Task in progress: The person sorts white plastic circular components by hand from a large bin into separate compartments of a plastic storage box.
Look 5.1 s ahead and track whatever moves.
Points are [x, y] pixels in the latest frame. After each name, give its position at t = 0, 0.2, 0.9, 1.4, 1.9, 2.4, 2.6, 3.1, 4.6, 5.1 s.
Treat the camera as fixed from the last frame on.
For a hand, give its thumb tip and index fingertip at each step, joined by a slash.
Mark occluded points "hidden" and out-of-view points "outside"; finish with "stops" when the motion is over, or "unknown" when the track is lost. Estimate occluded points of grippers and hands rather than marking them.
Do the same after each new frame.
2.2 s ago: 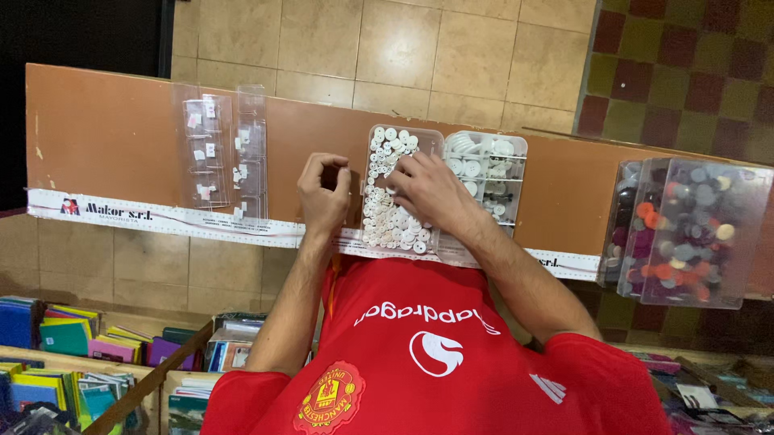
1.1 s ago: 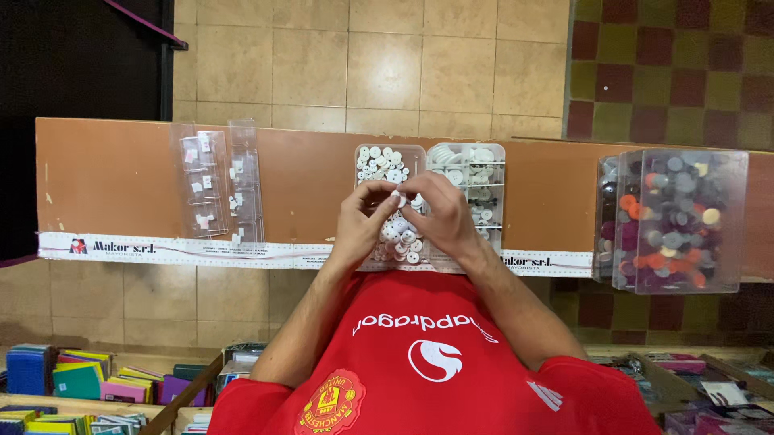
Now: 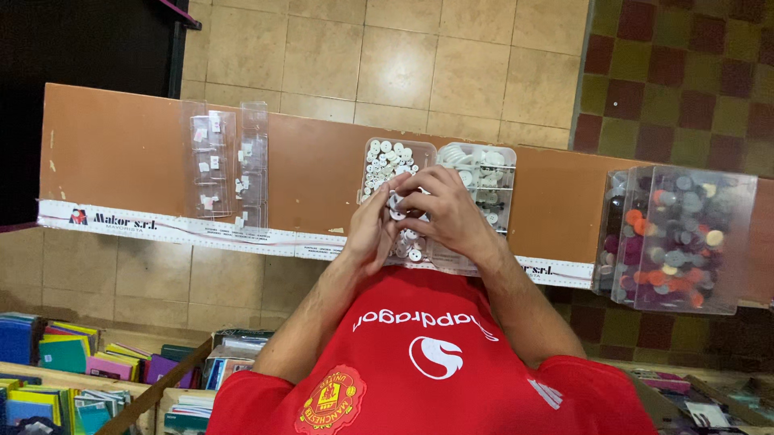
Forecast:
handful of white buttons: [394, 205] [398, 202] [391, 220] [364, 224] [358, 210] [379, 203] [355, 202] [359, 202] [352, 198] [383, 193]
left hand: [384, 186]/[404, 174] [386, 188]/[406, 176] [381, 210]/[397, 195] [359, 206]/[371, 199] [344, 196]/[365, 177] [362, 178]/[384, 170] [342, 173]/[361, 186] [356, 183]/[370, 168] [349, 168]/[364, 170] [370, 168]/[389, 164]
right hand: [391, 221]/[403, 208] [392, 214]/[405, 207] [382, 228]/[390, 219] [381, 198]/[382, 183] [380, 185]/[390, 178] [383, 210]/[391, 194] [427, 175]/[435, 172] [407, 196]/[422, 177] [418, 175]/[426, 158] [386, 196]/[392, 174]

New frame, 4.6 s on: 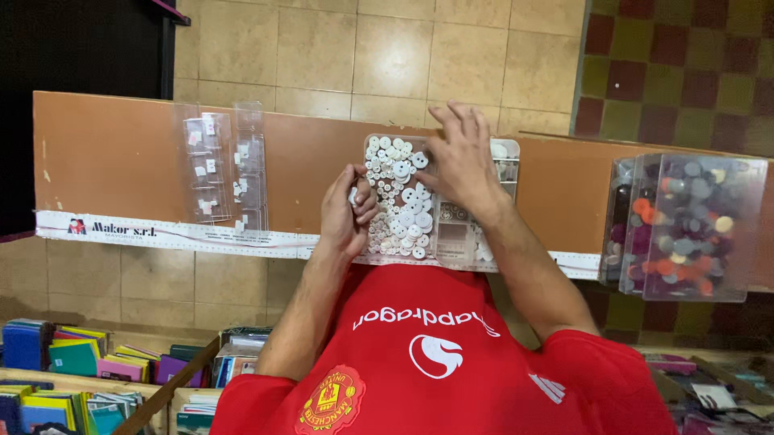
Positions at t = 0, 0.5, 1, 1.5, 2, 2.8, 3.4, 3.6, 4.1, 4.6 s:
handful of white buttons: [354, 197] [386, 191] [362, 195] [360, 198] [374, 194] [360, 201] [365, 202] [374, 201] [371, 203] [386, 201]
left hand: [350, 166]/[366, 168] [372, 166]/[391, 161] [347, 171]/[367, 170] [350, 175]/[366, 172] [360, 170]/[378, 168] [342, 177]/[364, 165] [358, 169]/[370, 185] [357, 169]/[374, 175] [351, 173]/[372, 176] [366, 170]/[384, 173]
right hand: [421, 171]/[429, 153] [389, 195]/[395, 172] [400, 184]/[409, 171] [406, 193]/[414, 183] [397, 185]/[400, 182] [403, 186]/[410, 172] [414, 175]/[417, 165] [422, 200]/[427, 180] [415, 192]/[417, 178] [380, 201]/[389, 194]

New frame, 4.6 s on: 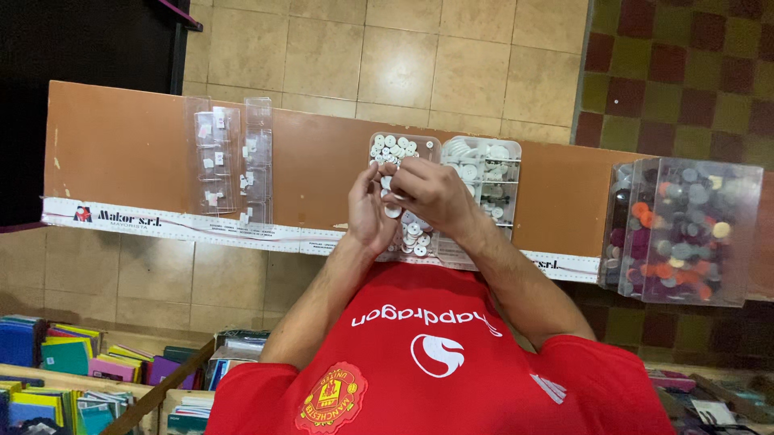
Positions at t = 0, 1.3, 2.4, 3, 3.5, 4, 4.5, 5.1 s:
handful of white buttons: [389, 196] [343, 186] [380, 177] [372, 182] [379, 184] [382, 176] [354, 167] [360, 174]
left hand: [372, 164]/[388, 169] [340, 165]/[354, 171] [361, 138]/[391, 149] [369, 148]/[379, 167] [376, 150]/[388, 165] [379, 143]/[390, 157] [346, 135]/[360, 146] [351, 139]/[366, 144]
right hand: [384, 193]/[394, 186] [410, 205]/[410, 196] [383, 184]/[386, 163] [425, 224]/[415, 186] [417, 214]/[422, 189] [420, 201]/[413, 181] [400, 196]/[404, 179] [401, 186]/[407, 180]

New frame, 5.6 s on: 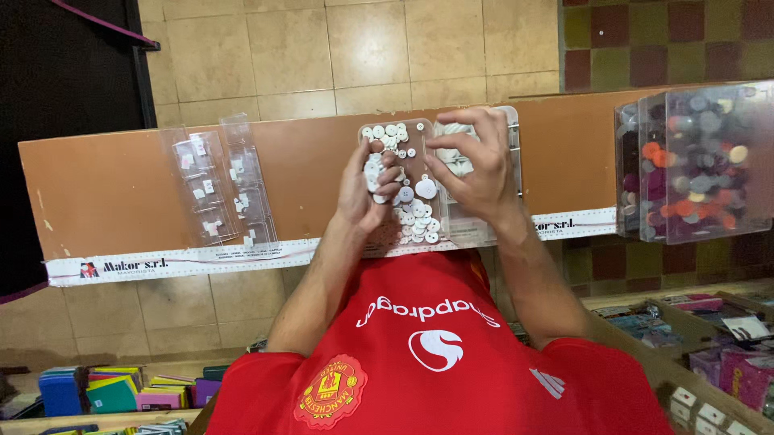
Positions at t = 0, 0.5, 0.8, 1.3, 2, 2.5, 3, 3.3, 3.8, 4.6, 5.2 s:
handful of white buttons: [375, 175] [379, 177] [377, 175] [360, 172] [353, 173] [346, 171] [351, 173] [351, 176] [346, 179] [403, 209] [357, 171]
white round button: hidden hidden hidden hidden hidden hidden hidden hidden hidden [408, 219] [539, 153]
left hand: [365, 140]/[382, 145] [347, 140]/[392, 125] [345, 140]/[390, 122] [322, 139]/[363, 120] [312, 141]/[355, 122] [303, 142]/[345, 121] [307, 144]/[351, 124] [308, 146]/[353, 125] [317, 145]/[349, 141] [395, 175]/[408, 190] [330, 142]/[352, 146]
right hand: [416, 161]/[424, 149] [431, 195]/[427, 168] [426, 193]/[422, 169] [411, 186]/[418, 186] [413, 161]/[418, 158] [415, 207]/[416, 192] [423, 193]/[424, 182] [418, 189]/[422, 180] [411, 215]/[416, 211] [400, 224]/[409, 218] [538, 153]/[541, 140]

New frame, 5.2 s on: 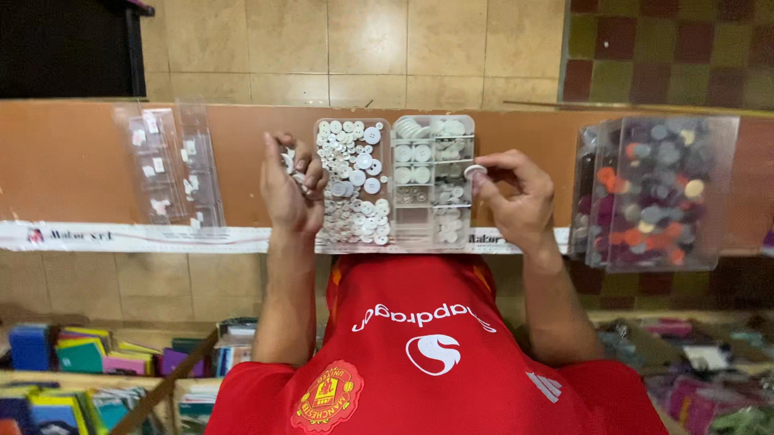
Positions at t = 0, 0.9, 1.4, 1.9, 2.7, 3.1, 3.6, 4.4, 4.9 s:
handful of white buttons: [294, 168] [349, 168] [338, 173] [342, 177] [330, 185] [331, 183] [334, 183] hidden hidden
white round button: [475, 174] [452, 154] [438, 152] [441, 153] hidden hidden hidden hidden hidden
left hand: [268, 135]/[291, 142] [341, 140]/[354, 142] [331, 147]/[344, 149] [335, 150]/[347, 149] [321, 154]/[334, 153] [323, 151]/[336, 151] [324, 152]/[337, 152] [381, 164]/[405, 184] [394, 163]/[420, 192]
right hand: [474, 174]/[478, 161] [456, 151]/[454, 154] [440, 163]/[437, 148] [446, 161]/[447, 150] [426, 213]/[427, 209] [424, 210]/[434, 210] [422, 210]/[414, 201] [385, 216]/[383, 192] [393, 214]/[392, 206]

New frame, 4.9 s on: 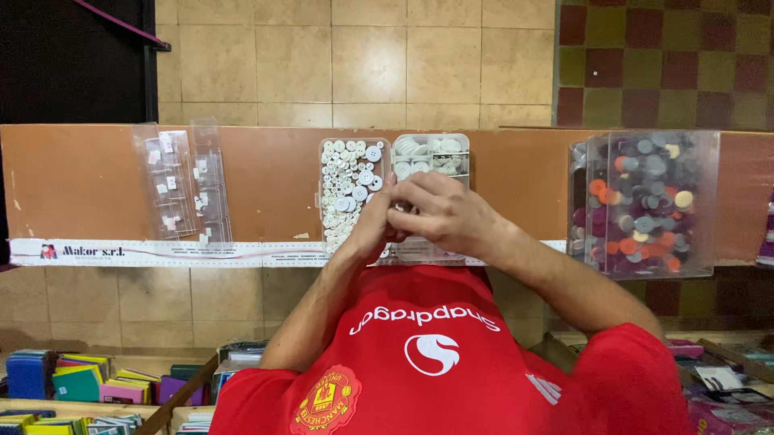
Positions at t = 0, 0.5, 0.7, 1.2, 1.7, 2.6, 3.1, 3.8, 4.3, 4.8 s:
handful of white buttons: hidden [347, 190] [351, 190] [390, 208] [390, 223] [360, 197] [361, 199] [361, 200] [361, 191] [386, 197]
left hand: [393, 174]/[418, 201] [346, 168]/[356, 164] [345, 169]/[357, 164] [402, 203]/[412, 170] [407, 220]/[430, 191] [363, 189]/[386, 156] [403, 211]/[422, 212] [370, 183]/[389, 162] [353, 171]/[367, 144] [380, 174]/[392, 155]
right hand: [393, 219]/[391, 212] [415, 209]/[416, 208] [422, 219]/[424, 214] [410, 212]/[392, 202] [415, 222]/[406, 219] [422, 213]/[424, 213] [415, 216]/[394, 205] [435, 192]/[429, 192] [418, 212]/[423, 212] [388, 223]/[389, 204]

